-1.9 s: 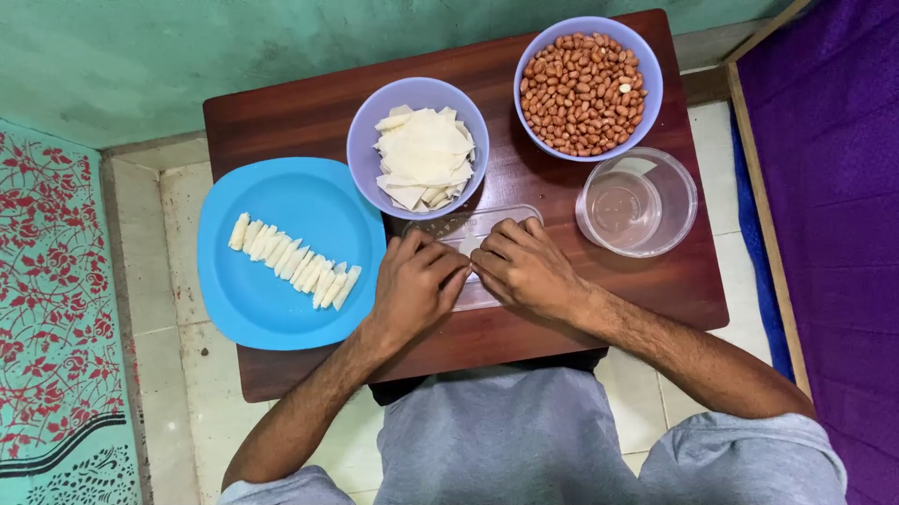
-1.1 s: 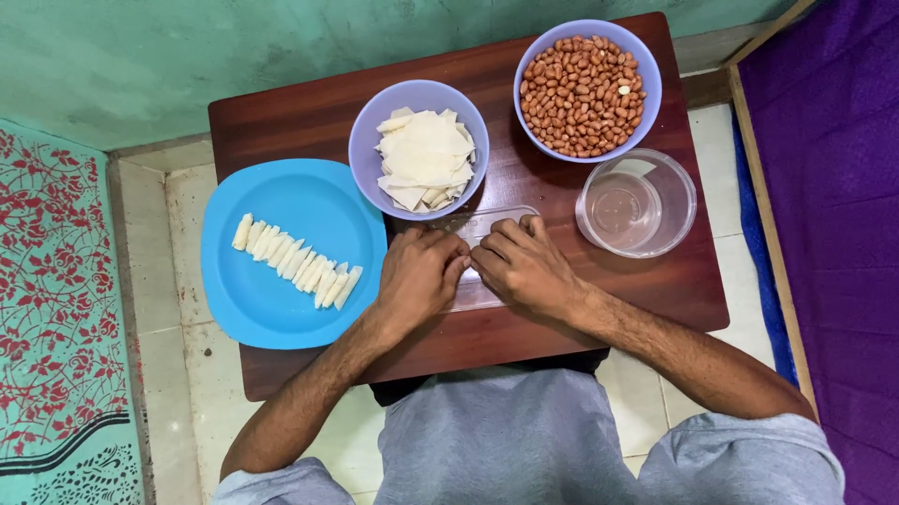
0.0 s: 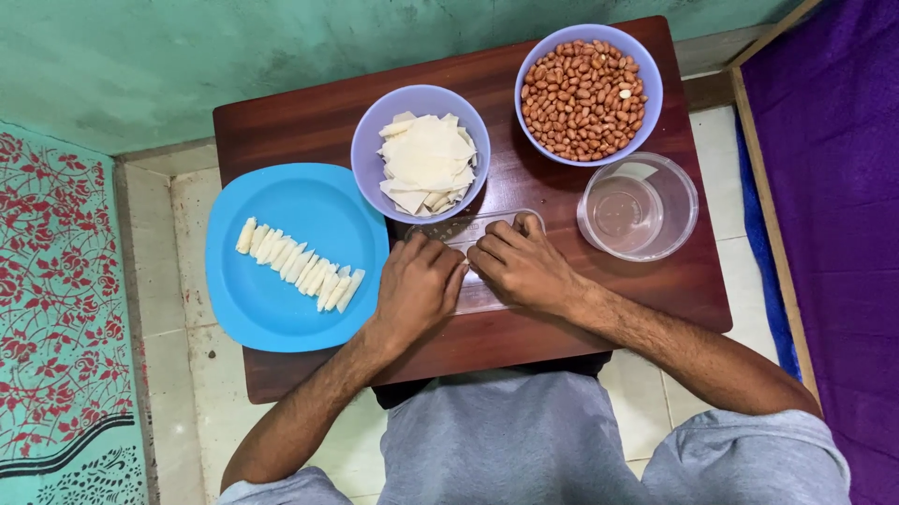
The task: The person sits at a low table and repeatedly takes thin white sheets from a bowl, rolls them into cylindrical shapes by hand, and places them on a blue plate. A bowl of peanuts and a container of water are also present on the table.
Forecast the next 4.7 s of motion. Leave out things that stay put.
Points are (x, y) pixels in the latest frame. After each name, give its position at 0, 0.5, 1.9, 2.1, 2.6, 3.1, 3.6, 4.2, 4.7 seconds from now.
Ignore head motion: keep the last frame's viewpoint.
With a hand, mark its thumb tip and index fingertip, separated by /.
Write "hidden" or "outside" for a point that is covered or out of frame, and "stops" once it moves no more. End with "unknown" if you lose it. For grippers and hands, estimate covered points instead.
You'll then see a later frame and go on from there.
rolled white pastry sheet: (466, 260) (466, 256) (466, 245) (470, 244) (471, 271) (475, 258) (472, 262) (486, 270) (510, 264)
left hand: (463, 266)/(461, 262) (463, 264)/(457, 265) (466, 255)/(458, 253) (469, 257)/(458, 257) (464, 268)/(469, 272) (478, 267)/(473, 249) (481, 275)/(475, 248) (485, 272)/(485, 261) (509, 265)/(509, 248)
right hand: (477, 261)/(476, 257) (477, 256)/(479, 256) (478, 252)/(477, 251) (477, 253)/(484, 252) (477, 268)/(464, 265) (480, 261)/(475, 253) (488, 266)/(489, 257) (569, 254)/(615, 192) (630, 213)/(651, 208)

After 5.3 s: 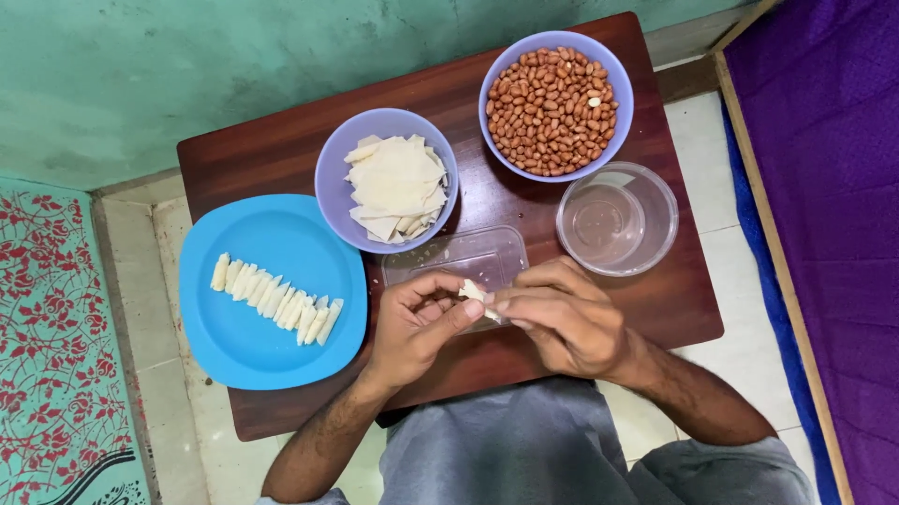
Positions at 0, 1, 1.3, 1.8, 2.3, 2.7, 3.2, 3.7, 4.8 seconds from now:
rolled white pastry sheet: (479, 297) (433, 302) (422, 298) (408, 305) (415, 306) (416, 309) (431, 307) (407, 293) (425, 305)
left hand: (481, 303)/(481, 289) (438, 307)/(436, 296) (436, 305)/(434, 299) (426, 316)/(413, 279) (426, 315)/(405, 273) (428, 316)/(410, 281) (432, 316)/(429, 300) (389, 291)/(406, 287) (429, 307)/(411, 286)
right hand: (515, 317)/(497, 307) (428, 337)/(428, 293) (424, 313)/(422, 307) (417, 320)/(425, 323) (421, 314)/(422, 310) (422, 318)/(423, 318) (430, 311)/(434, 299) (471, 275)/(470, 283) (434, 314)/(427, 305)

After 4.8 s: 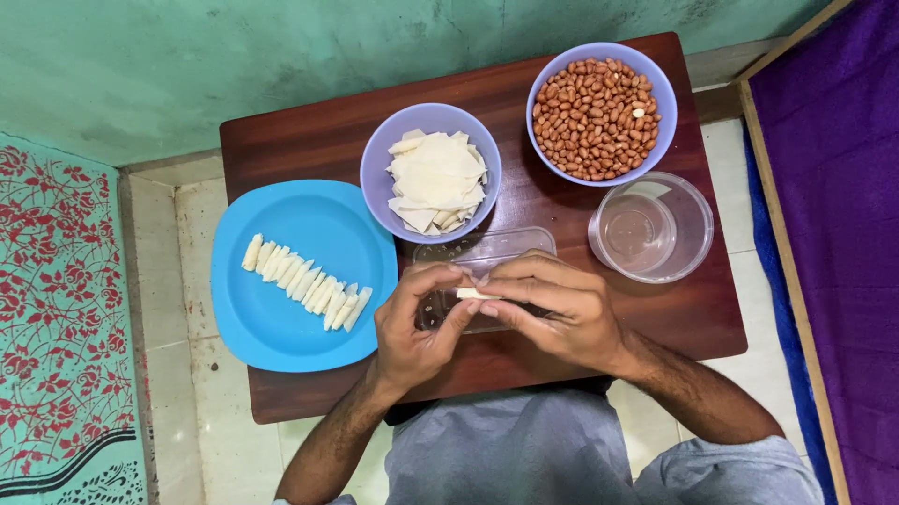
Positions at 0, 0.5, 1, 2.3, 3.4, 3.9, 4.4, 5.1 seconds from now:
rolled white pastry sheet: (475, 293) (477, 308) (475, 308) (487, 307) (492, 311) stops
left hand: (475, 296)/(460, 273) (476, 312)/(473, 312) (488, 329)/(472, 298) (483, 316)/(481, 312) stops
right hand: (485, 302)/(480, 292) (486, 314)/(481, 313) (488, 310)/(482, 306) (495, 302)/(491, 296) (501, 314)/(500, 307) (507, 313)/(509, 314) (507, 315)/(504, 313) (488, 323)/(485, 316)

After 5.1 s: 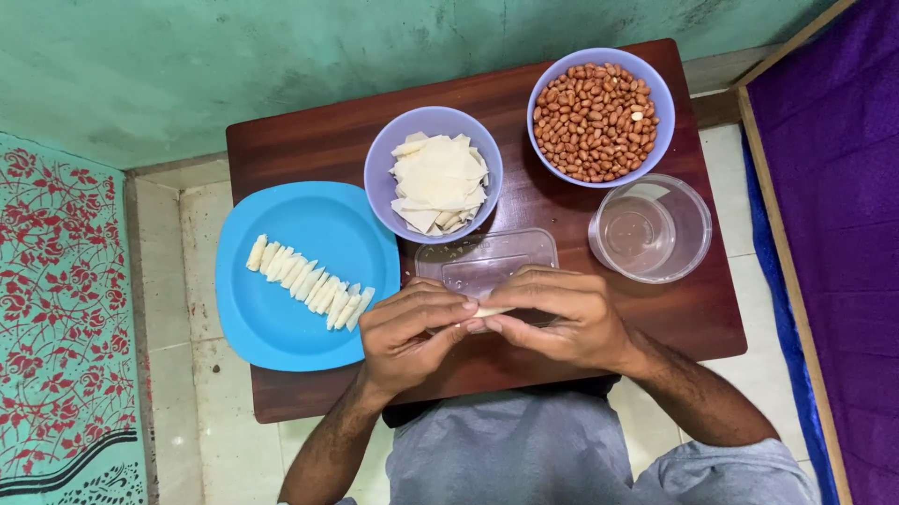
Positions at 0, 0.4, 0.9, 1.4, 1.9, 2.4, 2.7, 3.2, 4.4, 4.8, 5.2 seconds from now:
rolled white pastry sheet: (487, 311) (455, 316) (377, 336) (313, 309) (312, 306) hidden hidden hidden hidden hidden hidden
thin white pastry sheet: hidden hidden hidden hidden hidden hidden hidden hidden (410, 150) (442, 189) (475, 258)
left hand: (481, 317)/(476, 311) (448, 325)/(444, 321) (367, 350)/(357, 351) (304, 316)/(300, 310) (304, 311)/(304, 307) (335, 307)/(323, 321) (397, 237)/(392, 225) (453, 215)/(451, 166) (424, 164)/(404, 157) (449, 197)/(427, 169) (473, 259)/(453, 227)
right hand: (488, 318)/(486, 311) (457, 321)/(449, 313) (388, 332)/(379, 331) (328, 300)/(320, 302) (332, 298)/(324, 300) (360, 296)/(360, 298) (460, 191)/(465, 184) (452, 151)/(447, 150) (421, 152)/(411, 151) (452, 207)/(443, 187) (477, 263)/(478, 243)

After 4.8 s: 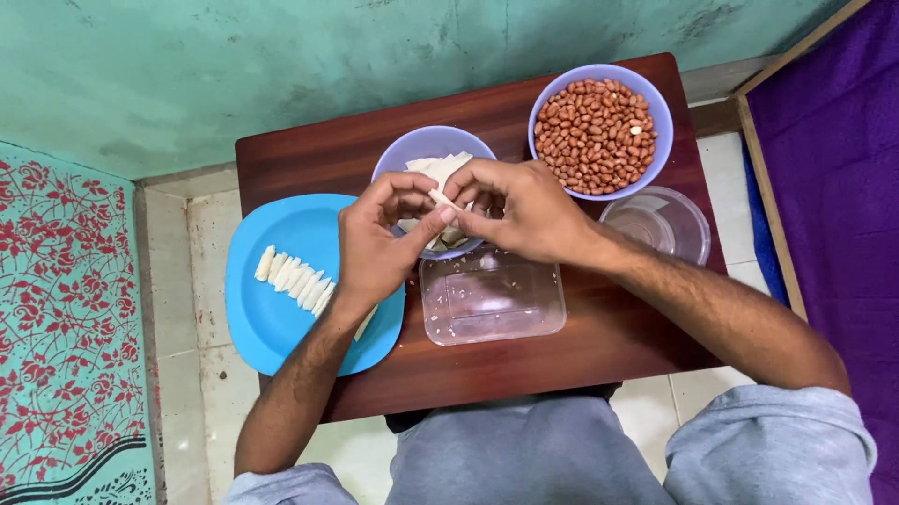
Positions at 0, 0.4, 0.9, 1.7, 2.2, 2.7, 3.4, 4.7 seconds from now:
thin white pastry sheet: (445, 202) (477, 268) (496, 306) (506, 295) (506, 285) (508, 281) (497, 271) (509, 284)
left hand: (451, 210)/(431, 183) (475, 269)/(456, 238) (482, 311)/(481, 302) (488, 298)/(488, 288) (492, 278)/(497, 261) (505, 288)/(510, 284) (490, 276)/(491, 262) (502, 284)/(498, 271)
right hand: (454, 219)/(446, 201) (479, 273)/(480, 253) (499, 307)/(498, 292) (510, 287)/(497, 269) (521, 277)/(502, 270) (520, 293)/(514, 272) (513, 271)/(499, 243) (518, 268)/(509, 267)

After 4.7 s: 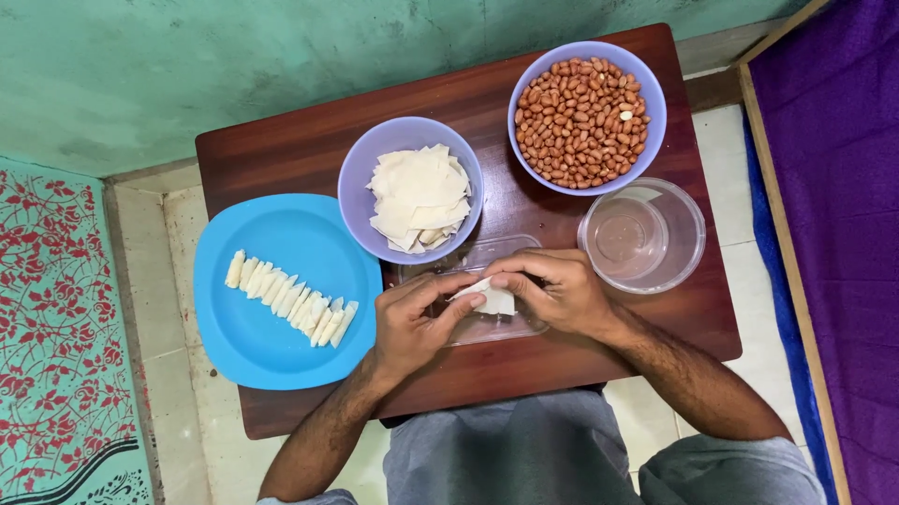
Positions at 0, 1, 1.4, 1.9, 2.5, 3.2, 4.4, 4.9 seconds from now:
left hand: (480, 295)/(475, 281) (474, 292)/(473, 279) (474, 293)/(470, 283) (475, 294)/(469, 285) (477, 296)/(469, 286) (476, 295)/(468, 293) (480, 307)/(448, 291) (470, 308)/(445, 272)
right hand: (497, 276)/(488, 275) (492, 289)/(489, 283) (490, 290)/(485, 280) (488, 292)/(487, 283) (491, 292)/(487, 281) (488, 293)/(485, 276) (495, 297)/(491, 273) (497, 303)/(490, 297)

